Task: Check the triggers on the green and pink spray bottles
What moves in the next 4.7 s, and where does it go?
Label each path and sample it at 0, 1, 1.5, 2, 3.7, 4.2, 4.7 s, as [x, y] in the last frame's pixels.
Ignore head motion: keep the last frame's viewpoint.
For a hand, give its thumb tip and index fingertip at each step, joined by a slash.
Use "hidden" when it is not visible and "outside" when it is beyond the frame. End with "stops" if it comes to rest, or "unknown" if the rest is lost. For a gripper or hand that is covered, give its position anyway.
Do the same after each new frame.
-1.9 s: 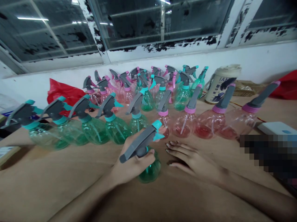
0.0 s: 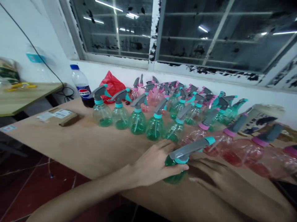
green spray bottle: [178, 163] [81, 107] [85, 109] hidden [105, 105] stops
green spray bottle: [101, 108] [101, 108] [100, 111] [96, 133] hidden hidden [200, 161]
left hand: [189, 169]/[184, 162] [81, 103]/[80, 103] [84, 105]/[86, 104] unknown
right hand: [197, 179]/[186, 163] [92, 117]/[105, 105] [93, 115]/[104, 110] [88, 142]/[103, 126] [203, 178]/[195, 163] stops

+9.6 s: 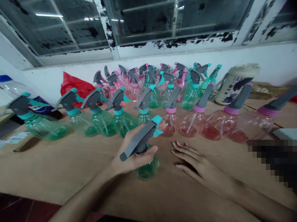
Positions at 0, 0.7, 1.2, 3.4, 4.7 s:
green spray bottle: [144, 152] [145, 153] hidden [62, 125] [59, 121]
green spray bottle: [79, 117] [79, 117] [79, 117] [79, 117] [74, 126]
left hand: [157, 148]/[163, 130] [155, 149]/[164, 142] unknown
right hand: [181, 167]/[172, 152] [181, 167]/[172, 152] [181, 167]/[172, 153] [66, 128]/[83, 106] [65, 132]/[79, 117]

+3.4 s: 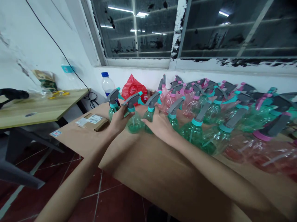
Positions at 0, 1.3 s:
left hand: [135, 112]/[134, 106] [131, 127]/[119, 110]
right hand: [144, 118]/[157, 103] [144, 122]/[152, 112]

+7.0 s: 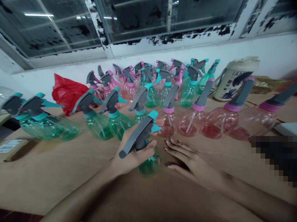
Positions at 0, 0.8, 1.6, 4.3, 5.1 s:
green spray bottle: [145, 146] [146, 146] hidden [116, 170] [66, 134]
right hand: [172, 167]/[165, 149] [172, 167]/[165, 149] [172, 167]/[166, 150] [168, 169]/[164, 152] [86, 139]/[94, 113]

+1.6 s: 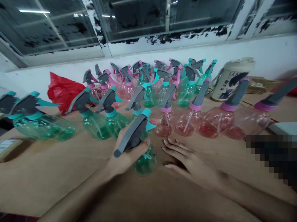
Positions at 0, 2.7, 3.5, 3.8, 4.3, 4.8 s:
green spray bottle: hidden [112, 170] [61, 134] [65, 129] [68, 124] [67, 122]
right hand: [169, 167]/[163, 149] [165, 169]/[161, 151] [82, 139]/[91, 113] [82, 134]/[94, 109] [82, 131]/[97, 111] [80, 130]/[94, 115]

